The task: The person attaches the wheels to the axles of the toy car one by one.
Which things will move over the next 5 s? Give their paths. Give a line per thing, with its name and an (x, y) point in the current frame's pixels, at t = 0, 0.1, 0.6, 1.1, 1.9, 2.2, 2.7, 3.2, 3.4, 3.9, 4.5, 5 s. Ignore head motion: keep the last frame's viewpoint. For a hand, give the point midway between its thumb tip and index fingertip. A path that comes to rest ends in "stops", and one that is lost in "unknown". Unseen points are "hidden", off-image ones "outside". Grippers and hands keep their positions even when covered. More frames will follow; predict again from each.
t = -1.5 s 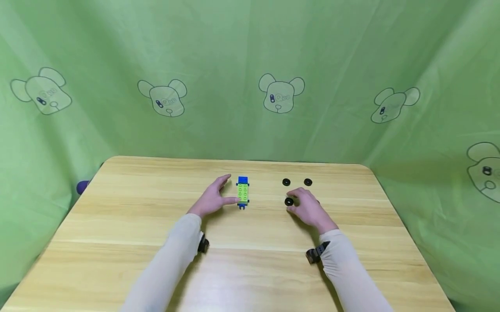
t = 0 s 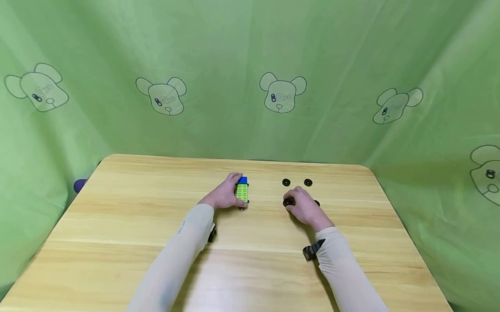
black toy wheel: (288, 202) (288, 202) (286, 201) (283, 200) (277, 201) (274, 201) (270, 202) (262, 205) (259, 207) (256, 207) stops
right hand: (297, 201) (297, 201) (295, 199) (292, 199) (286, 200) (283, 200) (279, 201) (272, 205) (269, 206) (266, 208) (264, 208) (266, 202)

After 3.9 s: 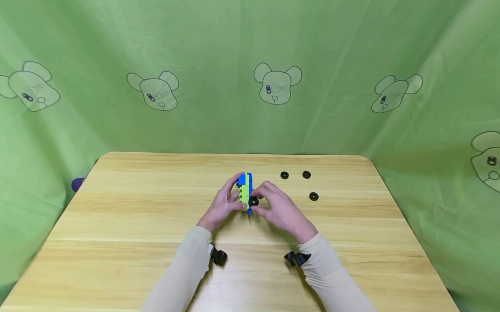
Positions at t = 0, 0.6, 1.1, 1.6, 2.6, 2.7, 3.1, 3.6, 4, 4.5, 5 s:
right hand: (264, 202) (262, 202) (264, 195) (263, 200) (264, 201) (264, 201) (264, 201) (264, 203) (270, 199) (323, 191) (323, 195)

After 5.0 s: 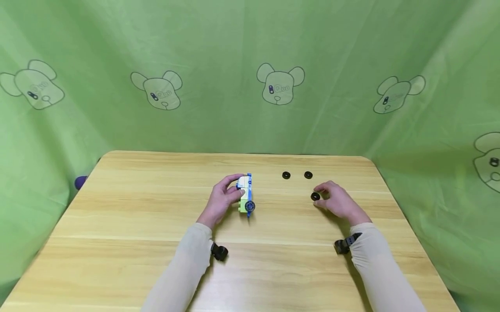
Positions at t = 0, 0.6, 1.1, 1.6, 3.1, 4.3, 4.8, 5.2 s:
black toy wheel: (316, 197) (316, 196) (313, 192) (302, 189) (270, 188) (254, 188) stops
right hand: (325, 195) (326, 195) (323, 191) (312, 187) (280, 187) (265, 188) stops

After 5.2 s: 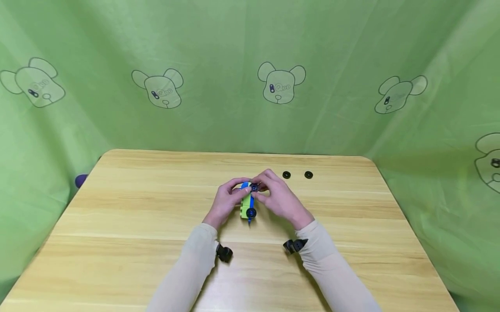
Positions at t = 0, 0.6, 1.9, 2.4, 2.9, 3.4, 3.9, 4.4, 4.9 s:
green and blue toy car: (248, 200) (248, 199) (250, 200) (250, 199) (248, 194) (245, 188) (245, 187) stops
black toy wheel: (251, 213) (251, 212) (253, 213) (255, 211) (255, 205) (255, 195) (256, 189) (256, 186) (260, 183)
black toy wheel: (254, 187) (252, 187) (254, 188) (254, 186) (250, 181) (243, 175) stops
left hand: (262, 184) (261, 183) (262, 185) (262, 186) (257, 183) (251, 179) stops

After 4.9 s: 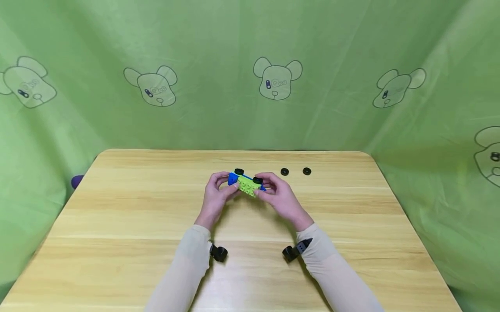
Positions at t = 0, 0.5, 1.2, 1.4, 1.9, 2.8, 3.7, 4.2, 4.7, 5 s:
green and blue toy car: (246, 184) (247, 184) (248, 185) (248, 187) (249, 187) (249, 196) stops
black toy wheel: (239, 172) (241, 175) hidden hidden hidden hidden (251, 205) stops
left hand: (247, 179) (251, 181) (255, 186) stops
right hand: (268, 183) (270, 182) (272, 179) (273, 178) (274, 176) (270, 179) (294, 173) stops

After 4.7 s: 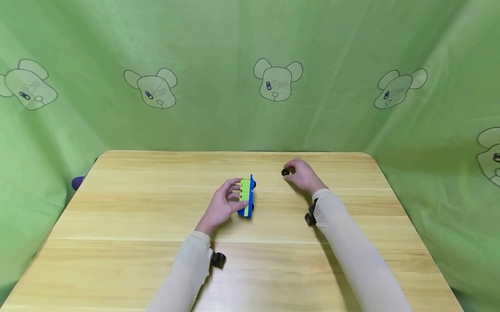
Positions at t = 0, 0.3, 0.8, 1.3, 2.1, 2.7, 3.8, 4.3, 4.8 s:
black toy wheel: (285, 172) (285, 172) (286, 172) (287, 174) (279, 177) (270, 182) (252, 188) stops
right hand: (296, 171) (296, 172) (296, 173) (298, 174) (290, 177) (280, 182) (263, 188) stops

